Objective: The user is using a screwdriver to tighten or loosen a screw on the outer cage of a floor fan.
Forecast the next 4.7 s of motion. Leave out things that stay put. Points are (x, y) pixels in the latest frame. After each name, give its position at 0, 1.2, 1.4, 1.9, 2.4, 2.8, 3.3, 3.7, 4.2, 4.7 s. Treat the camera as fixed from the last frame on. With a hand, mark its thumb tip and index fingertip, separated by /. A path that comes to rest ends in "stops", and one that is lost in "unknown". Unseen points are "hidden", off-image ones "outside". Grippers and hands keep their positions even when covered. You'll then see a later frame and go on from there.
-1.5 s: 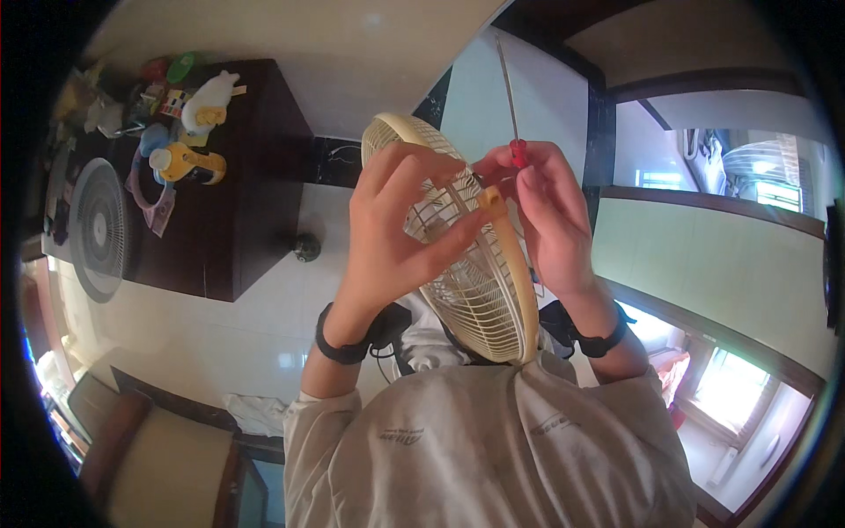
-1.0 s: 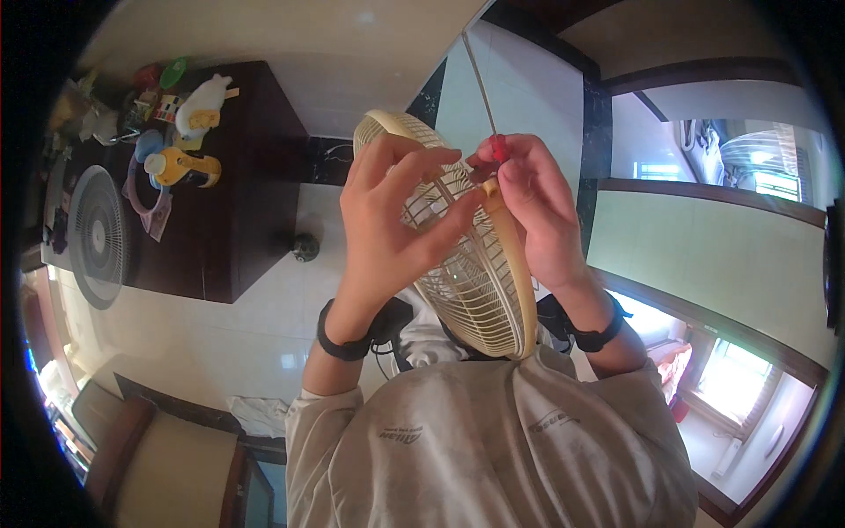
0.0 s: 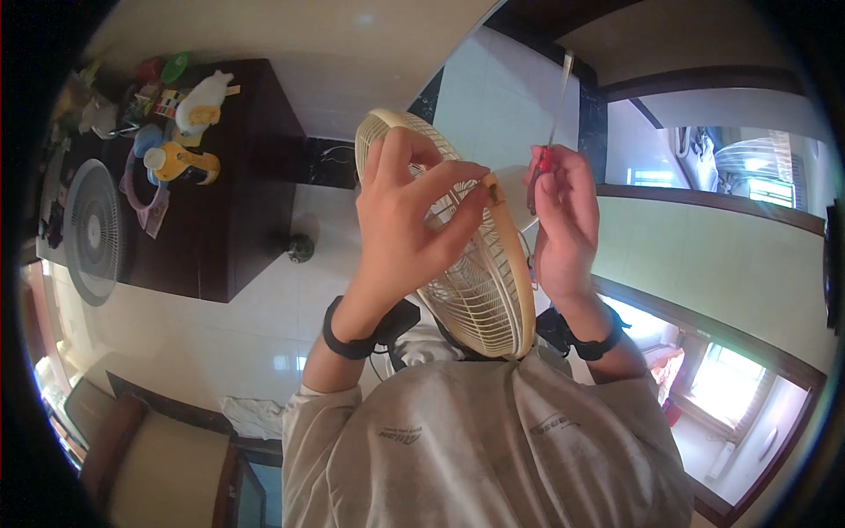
screwdriver with red and purple handle: (545, 157) (582, 205) (525, 120) (486, 103) (481, 127) (482, 134) (491, 147) (494, 140) (461, 107) (488, 108)
cream plastic fan cage retaining ring: (510, 238) (514, 249) (519, 243) (511, 230) (514, 235) (505, 236) (508, 241) (506, 238) (523, 235) (530, 231)
small metal screw: hidden (511, 184) (467, 139) (458, 145) (449, 151) (442, 155) (450, 158) (436, 147) hidden hidden
left hand: (472, 195)/(475, 173) (437, 179)/(439, 146) (439, 176)/(422, 136) (442, 172)/(418, 123) (437, 178)/(431, 142) (439, 175)/(424, 142) (436, 171)/(421, 139) (438, 171)/(422, 144) (434, 167)/(409, 145) (436, 166)/(428, 135)
right hand: (542, 178)/(533, 157) (513, 187)/(505, 176) (473, 133)/(459, 122) (437, 140)/(429, 135) (445, 148)/(432, 137) (447, 149)/(426, 142) (457, 150)/(426, 138) (450, 147)/(428, 136) (421, 144)/(419, 142) (445, 128)/(453, 131)

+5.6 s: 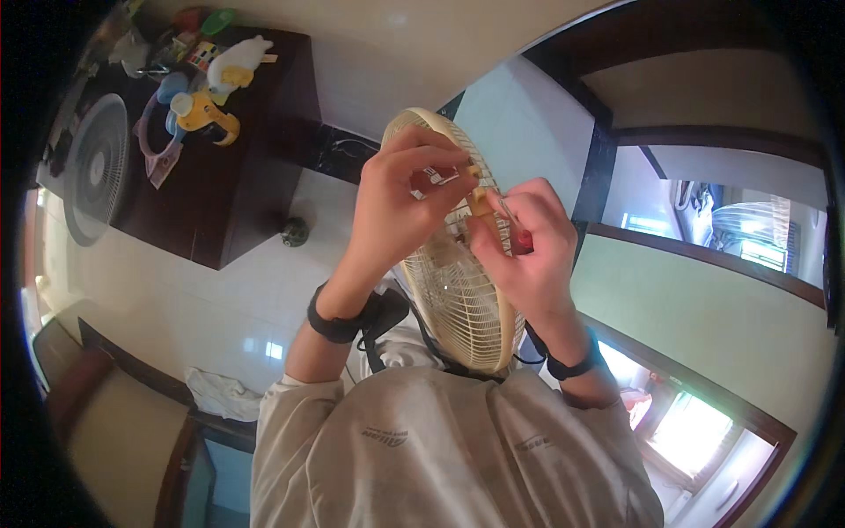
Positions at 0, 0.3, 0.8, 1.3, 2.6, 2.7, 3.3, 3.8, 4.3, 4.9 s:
screwdriver with red and purple handle: (520, 236) (522, 231) (524, 238) (528, 236) (527, 122) (518, 110) (532, 68) (491, 95) (478, 92) (475, 107)
cream plastic fan cage retaining ring: (491, 230) (488, 222) (485, 206) (488, 204) (484, 213) (475, 202) (461, 158) (465, 158) stops
left hand: (464, 181)/(465, 157) (459, 181)/(463, 160) (458, 180)/(467, 166) (458, 178)/(473, 167) (468, 209)/(466, 176) (469, 218)/(461, 174) (482, 215)/(428, 167) (490, 219)/(435, 170) (488, 219)/(434, 175) (485, 222)/(440, 172)
right hand: (479, 227)/(489, 202) (475, 216)/(490, 196) (477, 223)/(492, 195) (483, 224)/(497, 199) (540, 128)/(501, 111) (533, 117)/(498, 94) (559, 45)/(509, 24) (515, 72)/(450, 52) (492, 58)/(437, 52) (478, 61)/(448, 58)

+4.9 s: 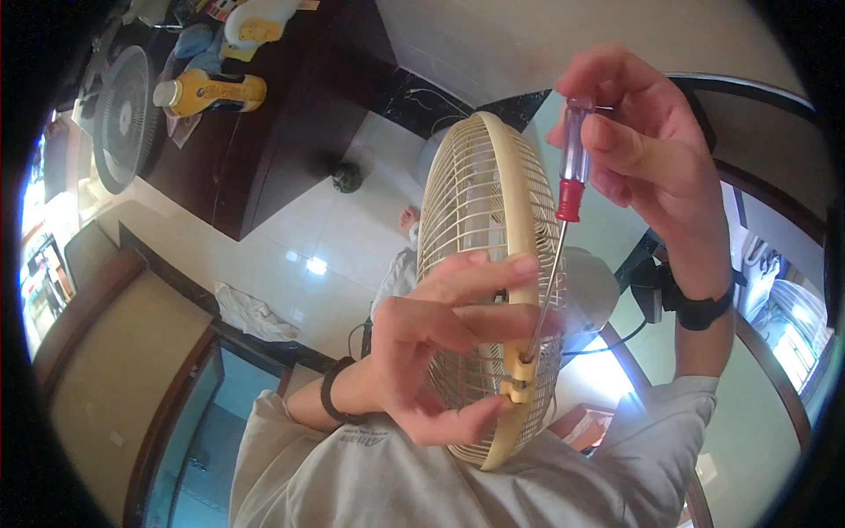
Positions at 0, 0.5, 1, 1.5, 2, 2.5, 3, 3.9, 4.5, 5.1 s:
screwdriver with red and purple handle: (569, 202) (560, 195) (543, 191) (552, 194) (520, 177) (534, 146) (546, 145) (526, 138) (539, 145) (546, 160)
cream plastic fan cage retaining ring: (523, 296) (524, 308) (522, 308) (524, 307) (516, 324) (519, 357) (516, 367) (515, 365) (514, 364) (524, 365)
left hand: (506, 392)/(463, 332) (501, 391)/(445, 320) (503, 393)/(452, 319) (503, 393)/(460, 324) (497, 383)/(486, 309) (501, 365)/(495, 280) (507, 345)/(496, 267) (511, 332)/(494, 265) (506, 334)/(493, 262) (504, 337)/(520, 301)
right hand: (605, 119)/(549, 76) (588, 97)/(551, 105) (585, 96)/(539, 88) (569, 105)/(554, 128) (528, 95)/(499, 104) (551, 78)/(520, 93) (530, 100)/(559, 106) (545, 86)/(519, 91) (552, 87)/(559, 102) (564, 95)/(575, 114)

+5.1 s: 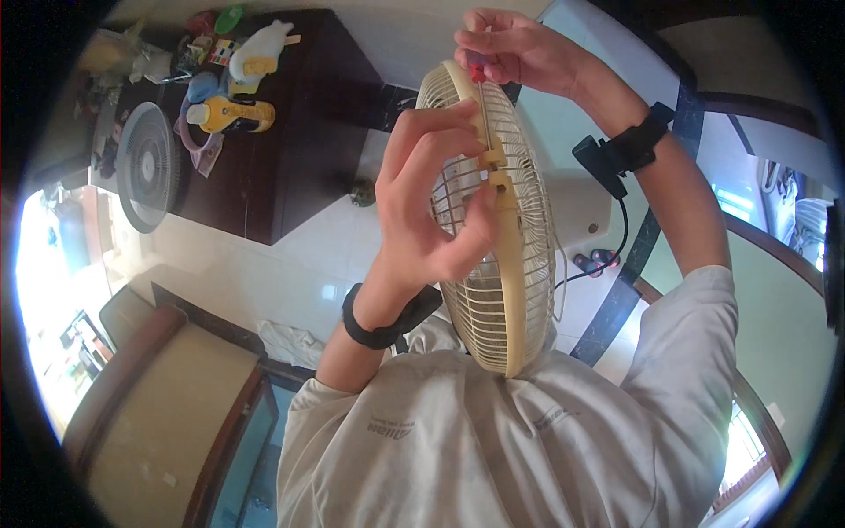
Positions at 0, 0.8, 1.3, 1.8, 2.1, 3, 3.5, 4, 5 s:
cream plastic fan cage retaining ring: (506, 214) (496, 210) (515, 213) (513, 197) (508, 174) (513, 163) (505, 158) (503, 161) (512, 154)
left hand: (479, 193)/(475, 151) (468, 197)/(468, 150) (489, 216)/(500, 157) (493, 222)/(504, 160) (496, 219)/(504, 162) (502, 216)/(502, 170) (499, 212)/(496, 165) (490, 219)/(492, 162) (503, 199)/(505, 156)
right hand: (466, 26)/(483, 37) (442, 45)/(464, 53) (449, 43)/(476, 55) (460, 41)/(472, 51) (470, 34)/(474, 54) (472, 17)/(475, 44) (447, 0)/(439, 42) (474, 12)/(443, 43) (474, 13)/(479, 36)

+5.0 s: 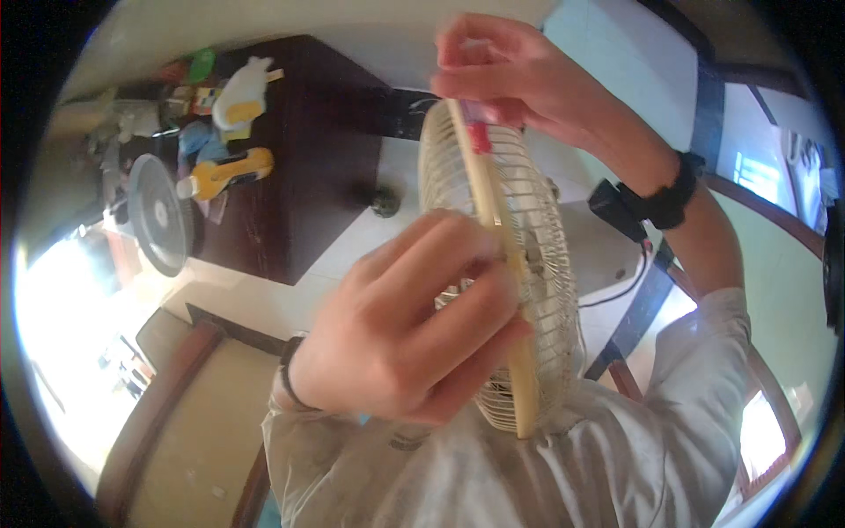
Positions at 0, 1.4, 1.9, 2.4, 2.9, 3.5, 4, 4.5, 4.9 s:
screwdriver with red and purple handle: (479, 139) (518, 99) (509, 95) (505, 88) (476, 104) hidden hidden (585, 243) (563, 225)
cream plastic fan cage retaining ring: (512, 269) (469, 155) (461, 157) (521, 311) (516, 324) (482, 292) (495, 282) (512, 279) (505, 293)
left hand: (502, 319)/(501, 284) (533, 317)/(527, 254) (537, 307)/(533, 247) (514, 279)/(500, 255) (502, 275)/(501, 257) (452, 248)/(475, 223) (475, 273)/(467, 229) (490, 268)/(487, 222) (484, 247)/(479, 213)
right hand: (457, 58)/(470, 85) (480, 41)/(452, 71) (455, 48)/(500, 55) (489, 24)/(468, 27) (470, 51)/(434, 52) (532, 224)/(514, 145) (521, 283)/(508, 237) (539, 265)/(514, 221) (513, 244)/(507, 210)

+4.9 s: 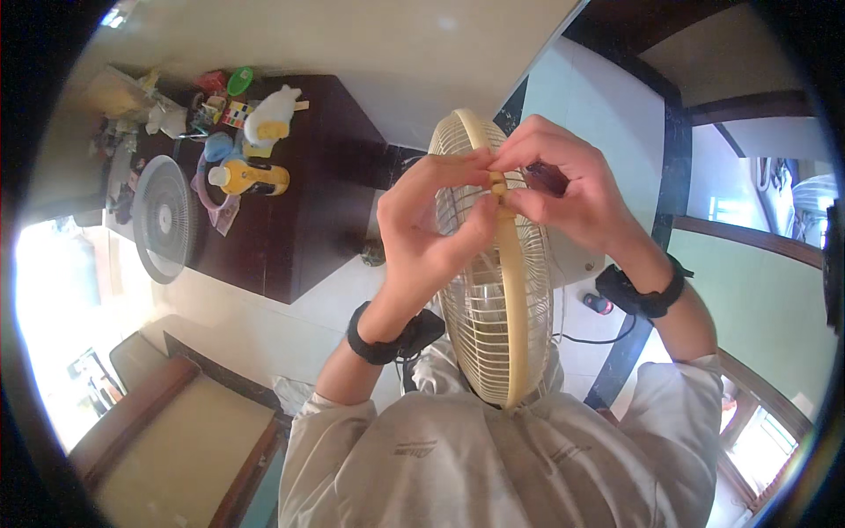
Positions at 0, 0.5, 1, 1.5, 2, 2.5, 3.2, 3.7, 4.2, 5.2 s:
screwdriver with red and purple handle: (544, 177) (533, 176) (552, 70) (527, 85) (513, 94) (499, 104) (498, 102) (500, 102) (483, 95) (480, 83)
cream plastic fan cage retaining ring: (507, 238) (491, 247) (486, 204) (493, 156) (503, 156) (498, 148) (497, 149) (493, 146) (499, 167) (513, 241)
left hand: (488, 203)/(485, 176) (468, 204)/(464, 174) (475, 218)/(455, 166) (511, 228)/(427, 150) (523, 237)/(446, 170) (523, 225)/(441, 159) (518, 223)/(439, 162) (516, 220)/(436, 158) (504, 214)/(428, 156) (490, 176)/(456, 141)
right hand: (511, 193)/(504, 173) (494, 207)/(487, 176) (562, 82)/(523, 55) (551, 41)/(519, 24) (522, 45)/(483, 38) (502, 65)/(472, 63) (503, 65)/(473, 57) (486, 63)/(477, 74) (471, 39)/(465, 62) (478, 45)/(462, 51)

